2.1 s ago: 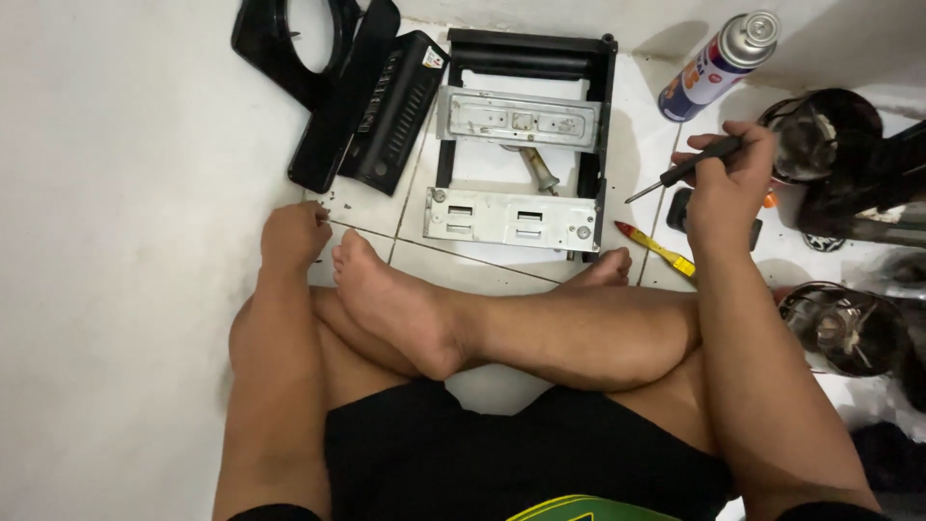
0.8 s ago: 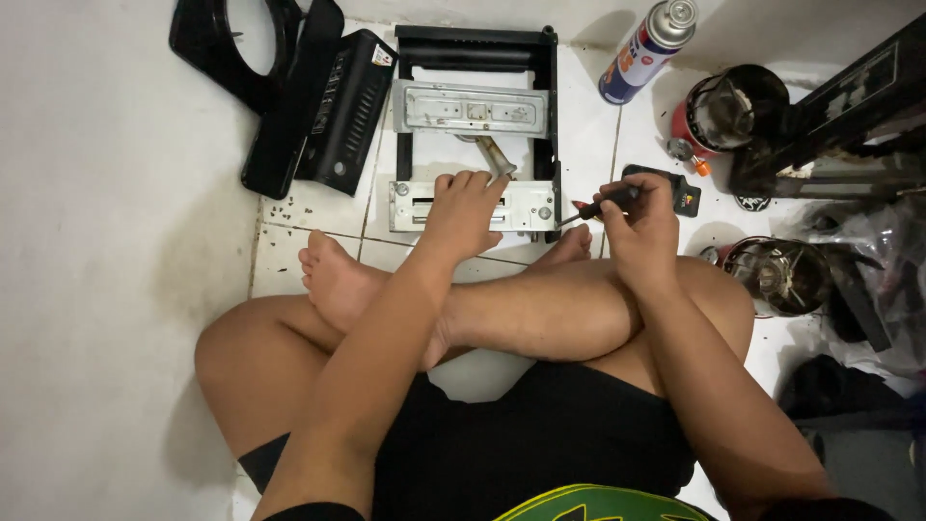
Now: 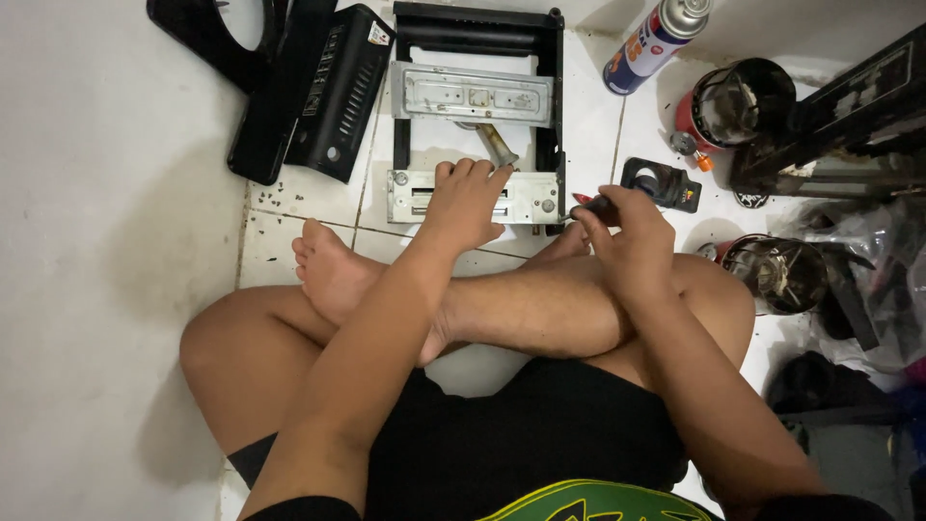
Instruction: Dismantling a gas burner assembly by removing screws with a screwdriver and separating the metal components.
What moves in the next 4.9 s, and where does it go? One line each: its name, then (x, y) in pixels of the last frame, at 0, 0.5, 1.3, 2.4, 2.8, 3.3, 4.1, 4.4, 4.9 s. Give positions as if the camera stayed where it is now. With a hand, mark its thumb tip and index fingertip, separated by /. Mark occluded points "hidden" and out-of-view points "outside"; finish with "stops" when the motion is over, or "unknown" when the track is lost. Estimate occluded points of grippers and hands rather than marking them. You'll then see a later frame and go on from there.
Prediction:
black-handled screwdriver: (593, 210) (587, 210) (587, 212) (624, 202) (637, 196) (644, 195) (656, 198) (657, 197) (647, 193)
left hand: (495, 226)/(506, 171) (495, 226)/(506, 171) (494, 228)/(503, 174) (568, 223)/(564, 221) (565, 220)/(554, 226) (568, 218)/(566, 223) (581, 236)/(575, 232) (547, 208)/(539, 207) (272, 215)/(260, 213)
right hand: (578, 213)/(604, 193) (589, 211)/(588, 176) (588, 212)/(592, 171) (648, 186)/(664, 159) (666, 180)/(682, 155) (674, 179)/(692, 152) (690, 180)/(715, 156) (694, 179)/(719, 155) (680, 177)/(700, 151)

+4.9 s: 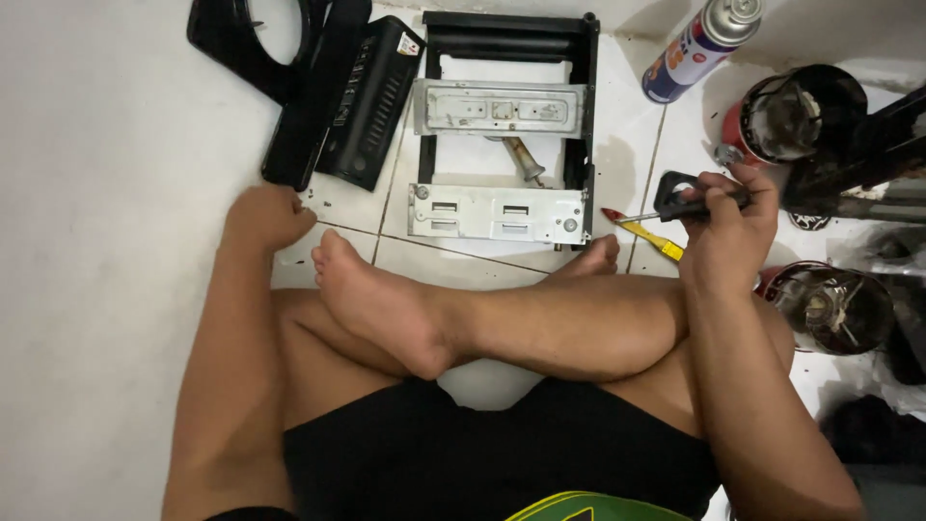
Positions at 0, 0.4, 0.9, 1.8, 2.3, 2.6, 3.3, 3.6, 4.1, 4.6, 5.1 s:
black-handled screwdriver: (680, 211) (665, 206) (662, 203) (662, 207) (661, 207) (661, 210) (660, 208) (679, 231) (724, 223) (710, 224) (701, 224)
metal plate with burner head and tube: (501, 110) (501, 110) (501, 110) (488, 115) (450, 129) (438, 111) (292, 10) (427, 32) (647, 122) (647, 135) (642, 129)
left hand: (302, 219)/(292, 216) (312, 237)/(298, 235) (447, 136)/(444, 93) (488, 139)/(496, 88) (455, 164)/(445, 93) (438, 152)/(429, 69) (332, 60)/outside (456, 49)/outside (637, 86)/(632, 103) (627, 109)/(624, 111) (663, 143)/(636, 130)
right hand: (717, 197)/(741, 169) (701, 189)/(719, 164) (700, 183)/(715, 161) (698, 185)/(707, 162) (697, 185)/(711, 161) (695, 184)/(708, 163) (697, 184)/(705, 162) (714, 172)/(724, 155) (781, 164)/(788, 154) (751, 161)/(760, 149) (732, 166)/(740, 149)

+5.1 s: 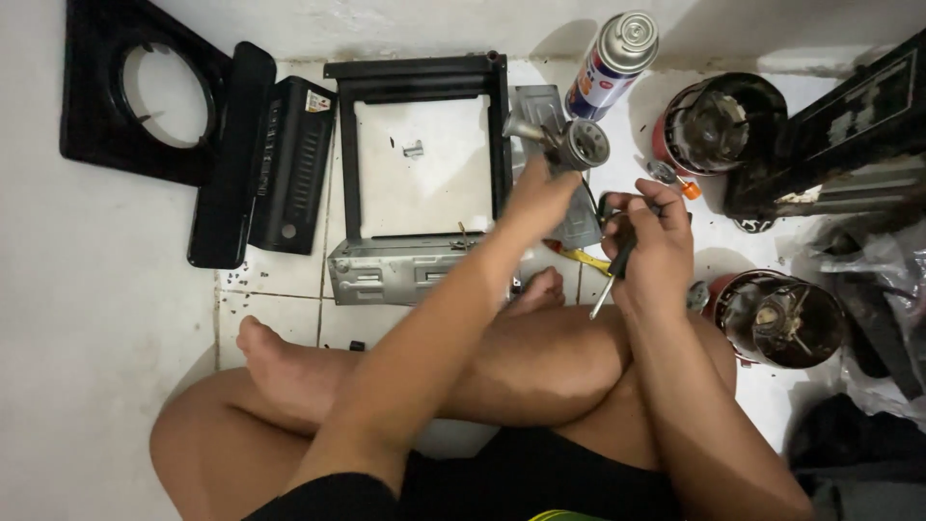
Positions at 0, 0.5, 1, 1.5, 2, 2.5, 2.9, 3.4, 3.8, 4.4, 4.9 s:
black-handled screwdriver: (619, 263) (599, 269) (614, 245) (593, 218) (544, 225) (547, 214) (519, 240) (556, 211) (508, 207) (449, 206) (446, 207)
metal plate with burner head and tube: (558, 159) (535, 174) stops
metal bracket with gas valve: (412, 271) (412, 271) (412, 271) (412, 271) (410, 277) (416, 263) (403, 262) (403, 209) (395, 196) (386, 201) (394, 202)
left hand: (578, 176)/(555, 158) (407, 150)/(416, 143) (559, 198)/(572, 179) (522, 246)/(514, 203) (438, 307)/(421, 234) (409, 280)/(426, 235) (397, 272)/(417, 233) (409, 261)/(372, 202) (343, 207)/(376, 189) (385, 215)/(351, 173) (386, 220)/(361, 174)
right hand: (641, 202)/(646, 183) (604, 219)/(604, 198) (653, 188)/(645, 185) (643, 186)/(646, 192) (565, 218)/(575, 210) (579, 212)/(586, 199) (547, 232)/(552, 219) (581, 230)/(588, 203) (526, 236)/(526, 203) (476, 221)/(474, 209) (465, 226)/(464, 212)

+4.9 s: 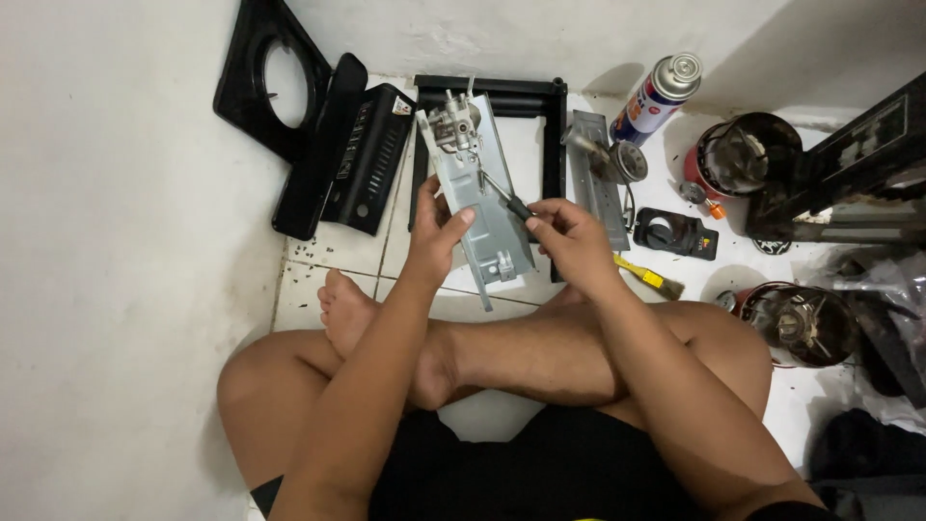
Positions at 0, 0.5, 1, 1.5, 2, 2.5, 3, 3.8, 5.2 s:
black-handled screwdriver: (517, 207) (572, 173) (611, 192) (569, 213) (593, 206) (626, 193) (651, 193) (620, 208) (623, 236)
metal bracket with gas valve: (476, 197) (452, 192) (419, 186) (362, 177) (354, 185) (348, 188) (408, 184) (460, 195) (426, 273)
black rectangular stove frame: (492, 162) (492, 162) (492, 162) (488, 161) (498, 157) (516, 105) (541, 88) (469, 108) (505, 142)
left hand: (469, 209)/(446, 174) (429, 197)/(426, 170) (440, 191)/(387, 170) (378, 173)/(326, 173) (362, 174)/(317, 184) (356, 176)/(312, 193) (429, 184)/(381, 179) (475, 225)/(440, 187) (467, 415)/(442, 403)
right hand: (532, 224)/(531, 213) (584, 196)/(590, 178) (589, 209)/(592, 198) (561, 227)/(573, 216) (590, 220)/(589, 219) (611, 212)/(615, 203) (619, 207)/(633, 187) (590, 231)/(599, 199) (609, 248)/(601, 229)

